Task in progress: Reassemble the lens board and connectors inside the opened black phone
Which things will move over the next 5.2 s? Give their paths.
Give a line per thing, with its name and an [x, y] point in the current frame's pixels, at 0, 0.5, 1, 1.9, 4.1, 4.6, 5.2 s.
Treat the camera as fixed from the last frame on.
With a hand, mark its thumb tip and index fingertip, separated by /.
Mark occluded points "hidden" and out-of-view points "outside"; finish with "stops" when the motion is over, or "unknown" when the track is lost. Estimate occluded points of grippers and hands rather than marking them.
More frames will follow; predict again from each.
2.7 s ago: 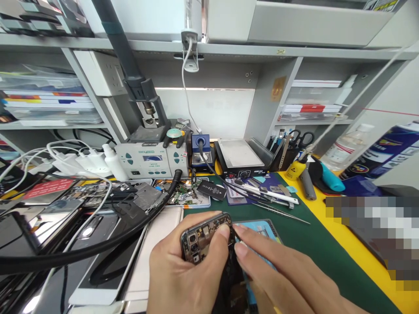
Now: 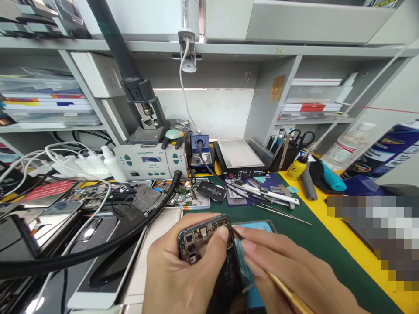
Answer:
opened black phone: [223, 277] [224, 277] [226, 279] [224, 275] hidden hidden [231, 280]
gold-handled craft knife: [282, 286] [280, 293] [282, 284] [290, 277] [296, 281] [293, 290] [299, 287]
right hand: [258, 264]/[241, 249] [273, 302]/[242, 252] [257, 258]/[245, 247] [261, 257]/[246, 247] [270, 260]/[250, 249] [262, 261]/[248, 250] [260, 253]/[247, 245]

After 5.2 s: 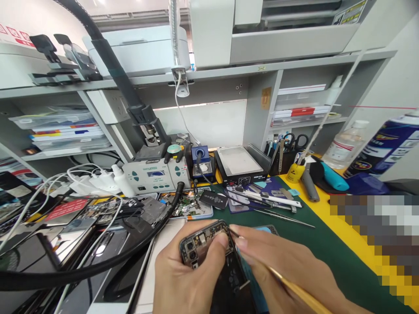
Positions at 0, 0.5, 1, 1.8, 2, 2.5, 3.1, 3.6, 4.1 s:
opened black phone: [226, 279] [222, 284] [224, 285] [221, 283] stops
gold-handled craft knife: [288, 283] [295, 273] [293, 279] [303, 266] [296, 275] [298, 273] [297, 273] [297, 238] [289, 222]
phone circuit board with camera lenses: [204, 246] [206, 245] [209, 246] [209, 243] [208, 244] [208, 246] [210, 248] [210, 246] [212, 244]
left hand: [234, 230]/[226, 229] [230, 236]/[228, 231] [233, 237]/[231, 232] [233, 231]/[227, 232] [233, 235]/[228, 235] [231, 235]/[227, 237] [233, 237]/[232, 240] [232, 238]/[230, 243] [236, 237]/[231, 240]
right hand: [255, 255]/[240, 247] [252, 247]/[233, 244] [248, 248]/[234, 244] [254, 244]/[239, 247] [256, 252]/[240, 249] [255, 254]/[240, 249] [255, 252]/[238, 250] [251, 238]/[242, 240] [250, 235]/[244, 236]

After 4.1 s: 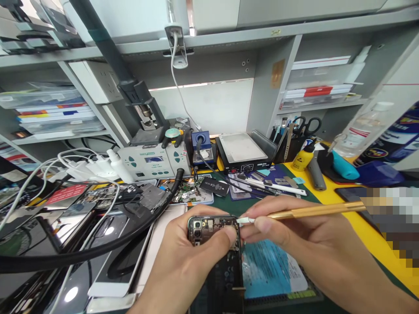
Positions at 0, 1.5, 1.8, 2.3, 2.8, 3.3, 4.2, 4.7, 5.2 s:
opened black phone: [219, 275] [217, 275] [221, 275] [218, 273] [221, 271] [210, 275] [210, 276] [209, 285] [199, 299]
gold-handled craft knife: [302, 212] [291, 202] [297, 204] [312, 207] [328, 215] [325, 217] [328, 222] [318, 225] [302, 229]
phone circuit board with camera lenses: [213, 232] [220, 232] [223, 232] [223, 236] [223, 240] [214, 241] [215, 245] [217, 247] [220, 246]
left hand: [239, 226]/[233, 228] [234, 226]/[239, 228] [233, 225]/[239, 233] [230, 223]/[239, 234] [227, 226]/[232, 241] [213, 229]/[219, 245] [211, 234]/[224, 248] [219, 236]/[248, 227] [229, 246]/[241, 229]
right hand: [256, 224]/[248, 226] [260, 208]/[250, 208] [261, 212]/[251, 208] [265, 214]/[258, 214] [279, 219]/[265, 223] [272, 224]/[258, 222] [274, 229]/[264, 235] [266, 236]/[254, 233] [270, 240]/[261, 230]

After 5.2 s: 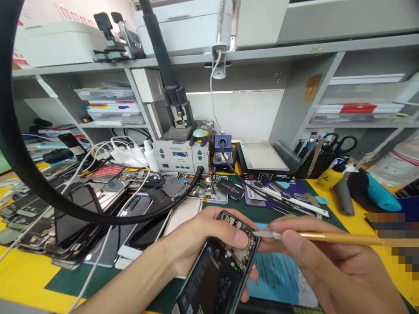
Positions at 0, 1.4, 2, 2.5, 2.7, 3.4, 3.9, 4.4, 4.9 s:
opened black phone: [213, 275] [211, 277] [216, 272] [216, 268] [216, 268] [215, 267] [224, 259] [225, 253] [236, 265]
gold-handled craft knife: [318, 237] [307, 230] [305, 229] [303, 228] [303, 228] [315, 222] [276, 220] [292, 210] [308, 211]
phone circuit board with camera lenses: [234, 237] [233, 239] [234, 236] [232, 233] [233, 233] [230, 231] [222, 212] [218, 207] [230, 217]
left hand: [243, 239]/[256, 227] [242, 237]/[250, 240] [246, 243]/[255, 232] [245, 244]/[253, 230] [247, 243]/[254, 230] [249, 241]/[248, 234] [241, 208]/[230, 219] [239, 205]/[235, 200] [247, 219]/[240, 213]
right hand: [283, 242]/[276, 230] [278, 229]/[270, 223] [277, 226]/[267, 222] [280, 226]/[270, 220] [282, 227]/[272, 218] [294, 215]/[280, 217] [254, 229]/[253, 239] [290, 189]/[275, 207] [297, 199]/[291, 212]

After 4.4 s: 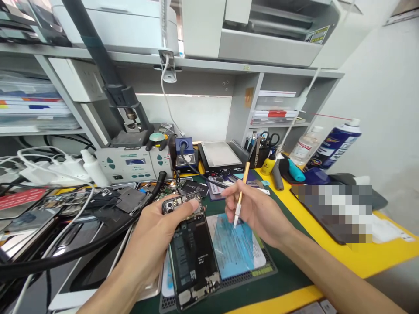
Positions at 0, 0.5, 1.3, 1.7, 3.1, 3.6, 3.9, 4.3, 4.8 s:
opened black phone: [192, 249] [205, 256] [211, 267] [211, 267] [196, 256] [207, 231] [204, 220] [198, 220] [193, 218]
gold-handled craft knife: [241, 194] [251, 191] [268, 195] [287, 191] [241, 217] hidden hidden hidden hidden
phone circuit board with camera lenses: [182, 208] [196, 214] hidden hidden [191, 220] [179, 228] [178, 220] [174, 220] [171, 218]
left hand: [201, 200]/[198, 196] [211, 212]/[204, 208] [243, 208]/[245, 221] [231, 226]/[232, 212] [179, 210]/[188, 207] [180, 223]/[172, 236] unknown
right hand: [239, 177]/[229, 195] [244, 184]/[241, 196] [254, 196]/[242, 198] [280, 172]/[275, 195] [189, 289]/[204, 231] [237, 240]/[210, 203] [233, 224]/[203, 195] [229, 225]/[200, 192] [226, 223]/[196, 191]

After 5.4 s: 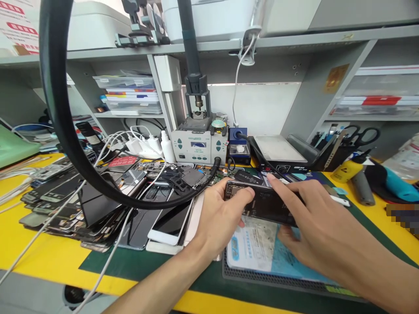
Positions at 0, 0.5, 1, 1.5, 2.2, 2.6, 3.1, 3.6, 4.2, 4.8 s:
opened black phone: [262, 202] [263, 202] [261, 204] [274, 201] [298, 190] [291, 195] [282, 200] [279, 200] [279, 207] [281, 206]
phone circuit board with camera lenses: [238, 197] [238, 196] [238, 195] [243, 192] [255, 185] [252, 187] [222, 178] [226, 185] [222, 188] [235, 177]
left hand: [252, 189]/[251, 197] [254, 190]/[253, 197] [254, 189]/[250, 198] [238, 186]/[237, 168] [247, 189]/[253, 188] [245, 184]/[246, 190] [216, 163]/[218, 171] [221, 172]/[218, 178] [218, 172]/[217, 179] [225, 189]/[244, 181]
right hand: [289, 217]/[271, 175] [289, 218]/[270, 177] [288, 220]/[269, 177] [292, 218]/[274, 175] [306, 204]/[298, 163] [297, 212]/[285, 168] [297, 222]/[280, 175] [304, 225]/[291, 180] [301, 234]/[281, 183] [302, 234]/[284, 184]

